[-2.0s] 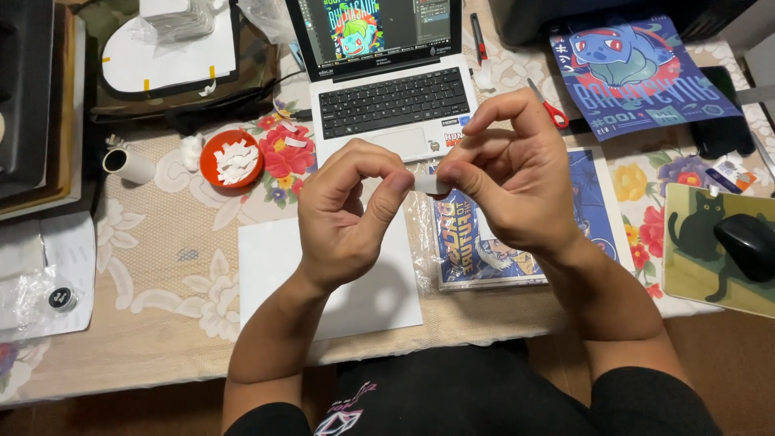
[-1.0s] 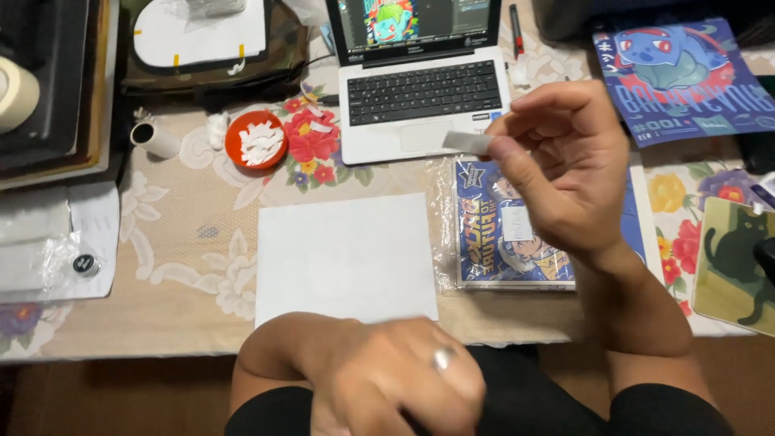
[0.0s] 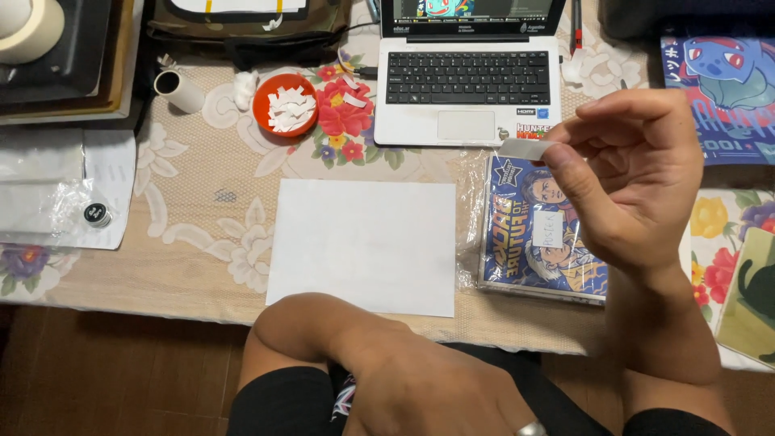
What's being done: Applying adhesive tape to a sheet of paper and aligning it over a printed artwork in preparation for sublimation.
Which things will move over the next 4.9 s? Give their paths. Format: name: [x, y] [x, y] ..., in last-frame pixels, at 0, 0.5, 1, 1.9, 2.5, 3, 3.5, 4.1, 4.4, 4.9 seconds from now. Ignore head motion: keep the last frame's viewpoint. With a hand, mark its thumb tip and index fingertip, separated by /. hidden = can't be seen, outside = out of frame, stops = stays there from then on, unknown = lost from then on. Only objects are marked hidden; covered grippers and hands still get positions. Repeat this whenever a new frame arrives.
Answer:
small strip of adhesive tape: [524, 149] [520, 149] [453, 180] hidden hidden hidden hidden hidden hidden hidden
white sheet of paper: [362, 246] [362, 246] [362, 246] [362, 246] [362, 246] [368, 241] [365, 240] [357, 123] [351, 92] [392, 78]
left hand: outside [489, 236]/[477, 178] [432, 179]/[432, 178] [271, 94]/[271, 94] [332, 251]/[338, 243] [356, 303]/[354, 296] [356, 317]/[356, 308] [433, 331]/[426, 249] [409, 198]/[398, 168] [417, 172]/[409, 169]
right hand: [551, 146]/[594, 114] [545, 150]/[600, 111] [471, 183]/[494, 140] [497, 187]/[503, 171] [435, 215]/[439, 170] [425, 218]/[434, 175] [424, 198]/[437, 187] [468, 181]/[488, 150] [450, 206]/[480, 181] [492, 199]/[550, 209]

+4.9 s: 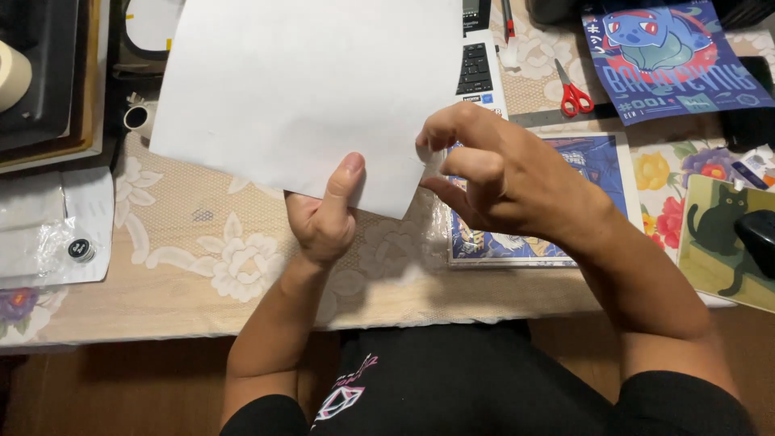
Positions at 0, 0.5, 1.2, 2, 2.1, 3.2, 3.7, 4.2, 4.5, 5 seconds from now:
white sheet of paper: [315, 79] [328, 86] [331, 83] [337, 85] [338, 85] [343, 84] [336, 88] [344, 97] [336, 93] [337, 95]
left hand: [359, 162]/[351, 160] [385, 174]/[382, 161] [382, 165]/[378, 157] [381, 168]/[367, 145] [380, 167]/[365, 142] [373, 165]/[351, 133] [363, 165]/[342, 161] [379, 172]/[366, 203] [377, 173]/[364, 206] [375, 172]/[368, 195]
right hand: [423, 174]/[461, 170] [435, 161]/[451, 162] [436, 165]/[438, 165] [443, 154]/[445, 163] [439, 157]/[443, 162] [435, 160]/[434, 143] [437, 172]/[449, 165] [434, 171]/[433, 174] [436, 169]/[437, 165] [433, 174]/[425, 177]

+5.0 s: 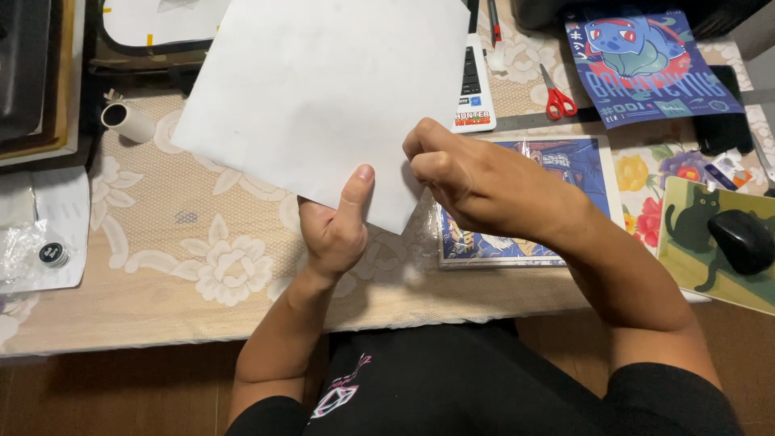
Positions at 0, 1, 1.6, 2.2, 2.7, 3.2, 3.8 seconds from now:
small strip of adhesive tape: hidden hidden [421, 194] [430, 200] [442, 208] [443, 204] hidden
white sheet of paper: [332, 91] [340, 91] [376, 96] [379, 97] [385, 97] [370, 99] [419, 97]
left hand: [369, 170]/[362, 193] [354, 169]/[341, 180] [351, 160]/[342, 136] [349, 161]/[342, 129] [346, 168]/[336, 134] [341, 176]/[329, 140] [360, 177]/[351, 126]
right hand: [428, 171]/[421, 174] [422, 173]/[428, 177] [426, 198]/[434, 206] [437, 208]/[430, 210] [449, 216]/[438, 221] [460, 231]/[480, 214] [450, 212]/[435, 187]

